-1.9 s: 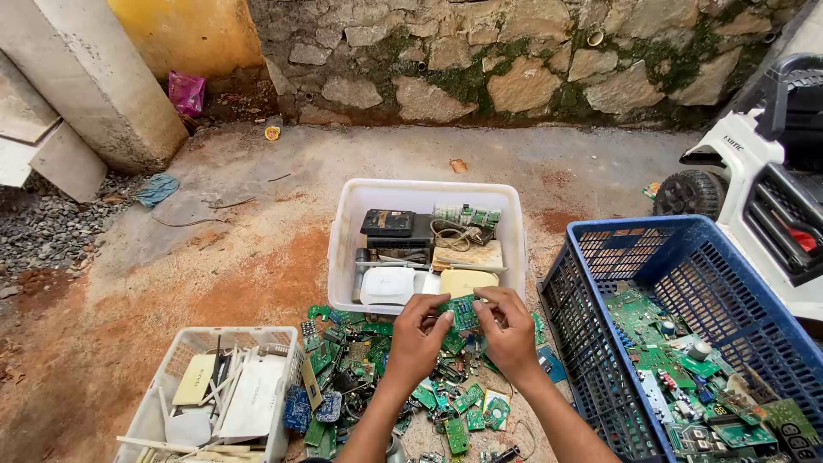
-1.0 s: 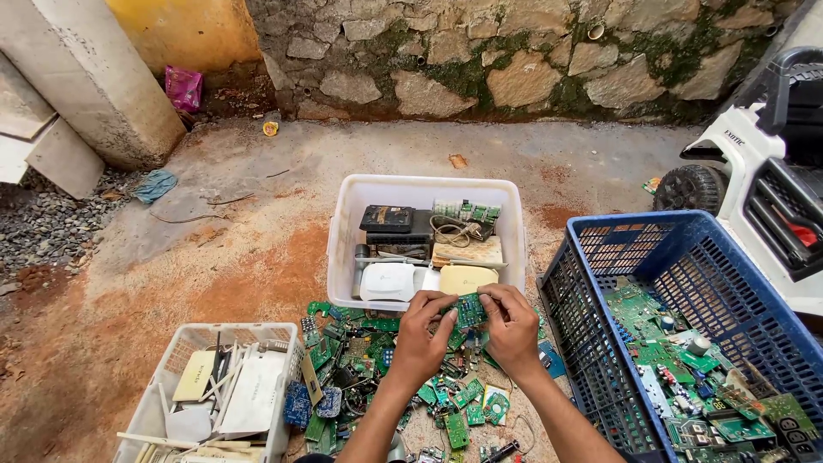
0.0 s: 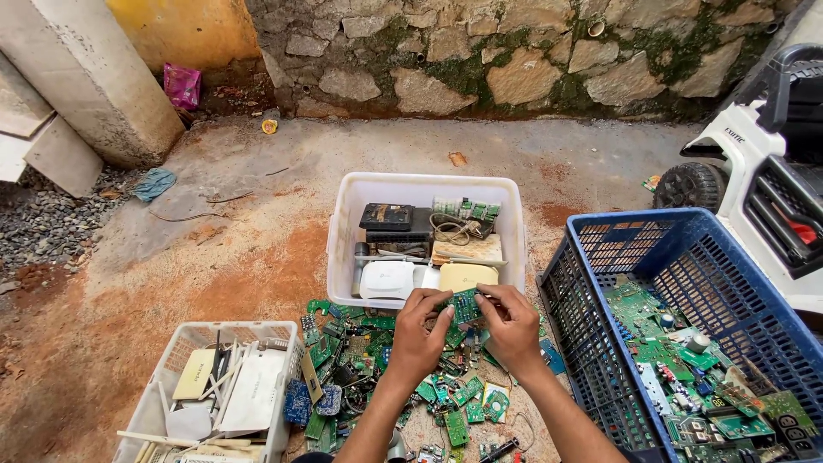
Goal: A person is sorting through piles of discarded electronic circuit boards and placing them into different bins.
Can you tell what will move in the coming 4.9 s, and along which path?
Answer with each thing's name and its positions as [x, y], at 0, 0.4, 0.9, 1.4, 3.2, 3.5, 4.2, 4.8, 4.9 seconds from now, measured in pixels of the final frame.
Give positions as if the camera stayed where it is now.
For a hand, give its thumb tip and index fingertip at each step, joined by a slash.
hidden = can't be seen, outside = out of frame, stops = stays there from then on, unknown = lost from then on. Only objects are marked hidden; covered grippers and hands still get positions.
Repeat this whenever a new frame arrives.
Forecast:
left hand: [451, 310]/[454, 292] [448, 310]/[442, 287] [447, 305]/[433, 284] [482, 327]/[467, 305] unknown
right hand: [478, 299]/[478, 287] [484, 292]/[487, 277] [468, 301]/[471, 282] [460, 314]/[450, 298] [674, 378]/[679, 367] [658, 405]/[648, 394] [628, 383]/[623, 371] [517, 346]/[513, 334] [484, 364]/[485, 353]

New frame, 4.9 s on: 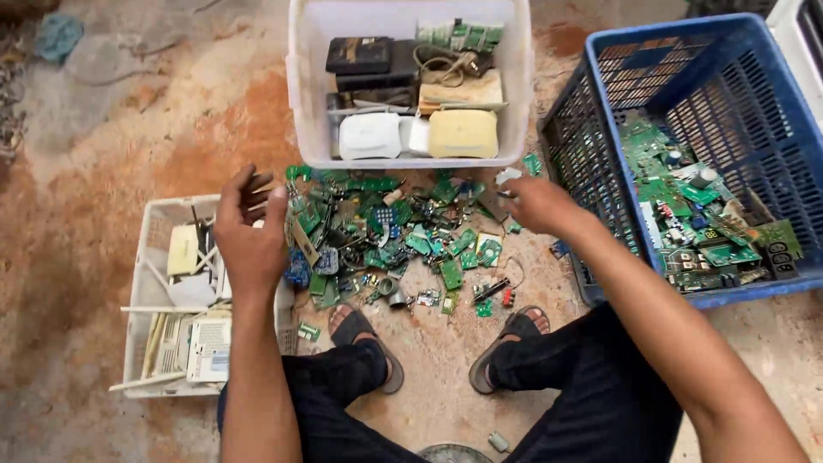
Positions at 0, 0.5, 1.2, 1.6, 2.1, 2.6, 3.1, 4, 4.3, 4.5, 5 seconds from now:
round green circuit board with wires: hidden hidden hidden hidden hidden [428, 202] [457, 145] [456, 111] [454, 113] [455, 123] [451, 127]
left hand: [279, 189]/[251, 166] [241, 206]/[216, 187] [238, 258]/[208, 223] [251, 280]/[212, 237] [258, 236]/[230, 205] [338, 187]/[326, 168] [432, 168]/[420, 151] [435, 136]/[433, 121] [428, 133]/[425, 120] [424, 127]/[432, 128] [446, 142]/[430, 128]
right hand: [498, 204]/[498, 193] [492, 262]/[485, 258] [405, 229]/[391, 216] [382, 235]/[379, 214] [417, 225]/[405, 218] [436, 201]/[443, 194] [467, 149]/[468, 147] [474, 123]/[477, 89] [470, 126]/[476, 89] [469, 134]/[475, 101] [474, 138]/[469, 119]

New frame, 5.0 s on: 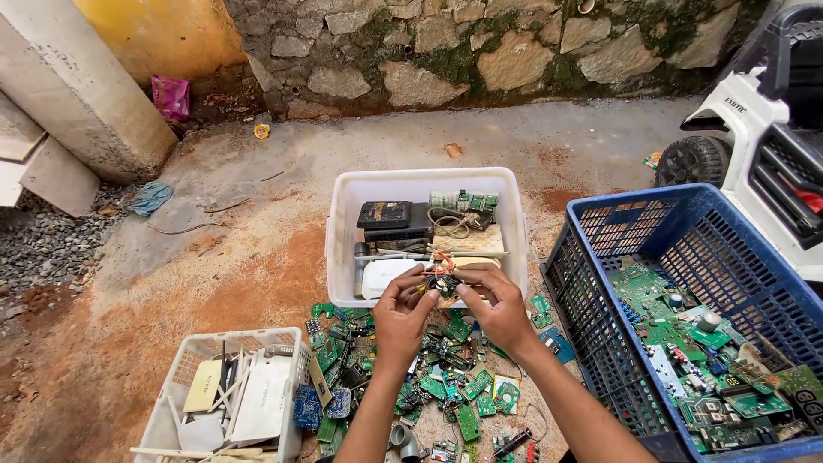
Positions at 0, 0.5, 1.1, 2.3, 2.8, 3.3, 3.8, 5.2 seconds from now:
left hand: [438, 293]/[426, 281] [443, 298]/[427, 276] [431, 294]/[421, 270] [438, 297]/[426, 271] [446, 301]/[436, 274] [435, 298]/[427, 268] [434, 292]/[435, 271] [422, 283]/[437, 273]
right hand: [461, 289]/[456, 275] [457, 291]/[455, 281] [463, 285]/[466, 261] [469, 278]/[467, 266] [474, 274]/[473, 261] [458, 296]/[462, 280] [448, 302]/[454, 283] [441, 309]/[450, 275]

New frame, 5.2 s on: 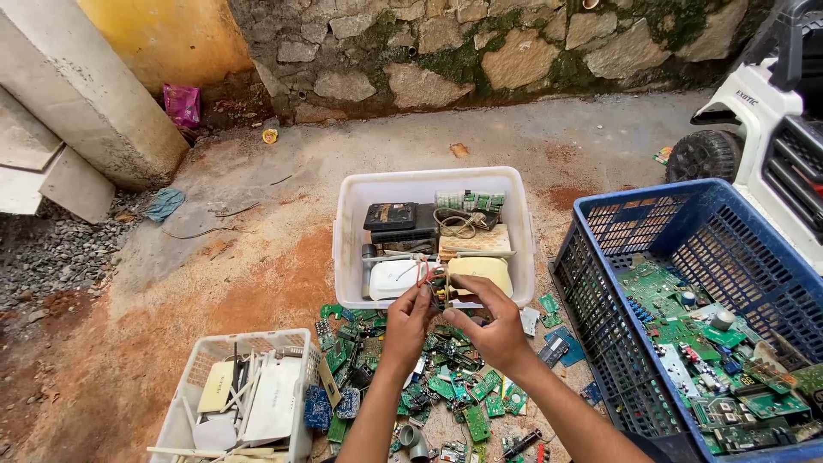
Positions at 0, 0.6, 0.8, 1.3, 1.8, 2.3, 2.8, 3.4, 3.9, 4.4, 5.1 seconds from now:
round green circuit board with wires: [438, 287] [467, 290] [463, 288] [462, 290] [459, 294] [461, 293] [450, 289] [447, 292] [445, 294] [443, 293] [436, 284]
left hand: [426, 284]/[442, 274] [432, 292]/[447, 290] [446, 300]/[447, 293] [444, 299]/[448, 294] [440, 293]/[447, 286] [439, 295]/[446, 289] [449, 305]/[434, 281] [450, 314]/[430, 277] [449, 315]/[434, 272] [427, 295]/[429, 281] [430, 294]/[428, 278]
right hand: [446, 309]/[455, 276] [453, 309]/[480, 261] [450, 306]/[478, 259] [458, 300]/[474, 270] [454, 306]/[470, 276] [458, 305]/[472, 277] [469, 298]/[469, 283] [471, 305]/[469, 292] [473, 305]/[469, 296] [458, 312]/[462, 297] [441, 318]/[445, 294]

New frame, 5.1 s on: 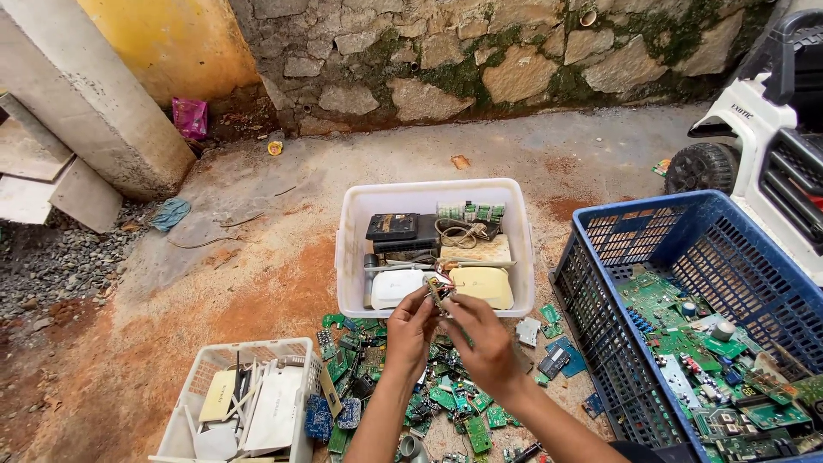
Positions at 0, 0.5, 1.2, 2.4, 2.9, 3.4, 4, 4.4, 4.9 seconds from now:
round green circuit board with wires: [437, 292] [434, 293] [457, 295] [509, 270] [812, 376] hidden hidden hidden hidden
left hand: [431, 301]/[429, 287] [435, 307]/[434, 292] [436, 312]/[438, 301] [436, 320]/[431, 306] unknown
right hand: [442, 325]/[446, 301] [437, 327]/[441, 306] [474, 295]/[473, 280] [526, 277]/[530, 267] [796, 379]/[819, 378] outside [597, 345]/[600, 323] [466, 421]/[470, 407] [421, 390]/[414, 373]

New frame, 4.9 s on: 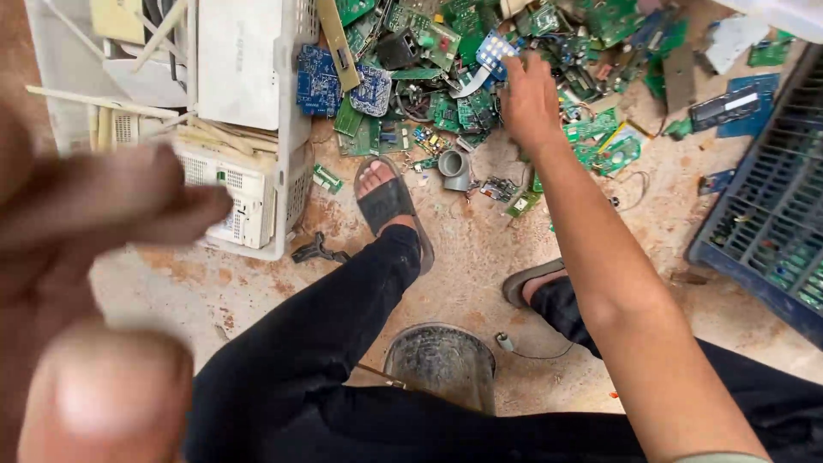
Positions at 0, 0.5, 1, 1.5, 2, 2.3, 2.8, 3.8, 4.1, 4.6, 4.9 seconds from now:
blue keypad board with ribbon cable: [495, 53] [511, 59] [694, 124] outside outside outside outside outside outside outside outside
right hand: [504, 93]/[506, 61] [510, 76]/[518, 57] [728, 143]/[750, 71] outside outside outside outside unknown

